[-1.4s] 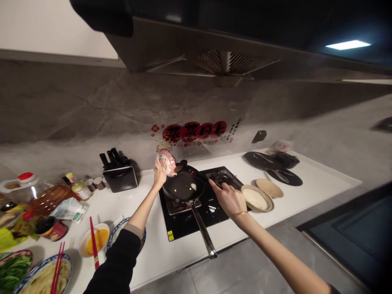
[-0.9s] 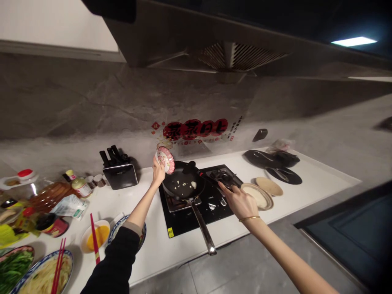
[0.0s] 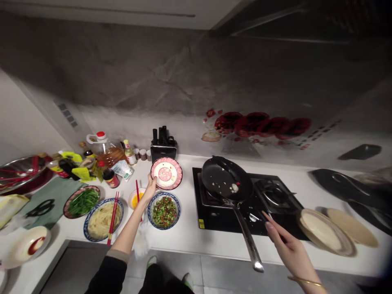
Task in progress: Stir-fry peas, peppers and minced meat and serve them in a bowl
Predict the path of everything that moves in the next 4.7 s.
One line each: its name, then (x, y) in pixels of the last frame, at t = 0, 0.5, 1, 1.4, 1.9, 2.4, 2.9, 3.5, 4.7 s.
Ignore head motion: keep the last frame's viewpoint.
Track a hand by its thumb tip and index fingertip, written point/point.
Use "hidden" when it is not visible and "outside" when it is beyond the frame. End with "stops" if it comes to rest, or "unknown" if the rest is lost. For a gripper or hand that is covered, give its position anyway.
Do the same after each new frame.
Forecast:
small pink patterned dish: (167, 173) (191, 170) (198, 167) (207, 168) (208, 172) (208, 168) (211, 169) (206, 168) (160, 177)
black spatula: (249, 212) (219, 189) (234, 197) (257, 186) (253, 193) (255, 196) (253, 197) (269, 193) (280, 202)
left hand: (156, 176)/(153, 171) (181, 165)/(181, 162) (189, 168)/(185, 161) (200, 166)/(195, 161) (201, 168)/(196, 163) (202, 169)/(196, 161) (205, 170)/(197, 161) (200, 168)/(193, 162) (172, 189)/(168, 185)
right hand: (265, 225)/(261, 213) (248, 220)/(240, 206) (275, 230)/(262, 214) (293, 220)/(282, 204) (288, 225)/(279, 209) (295, 231)/(285, 215) (288, 230)/(280, 215) (297, 231)/(292, 215) (300, 221)/(299, 216)

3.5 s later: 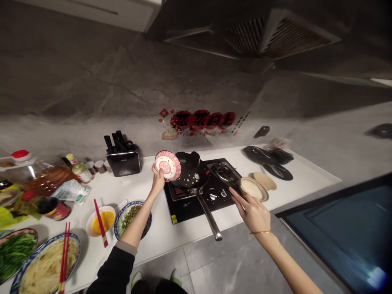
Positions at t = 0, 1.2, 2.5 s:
small pink patterned dish: (168, 166) (125, 187) (125, 187)
black spatula: (215, 175) (224, 179) (217, 177)
left hand: (161, 167)/(155, 163) (138, 196)/(134, 194) (215, 218)/(219, 230)
right hand: (234, 198)/(230, 187) (236, 189)/(236, 186) (230, 175)/(225, 173)

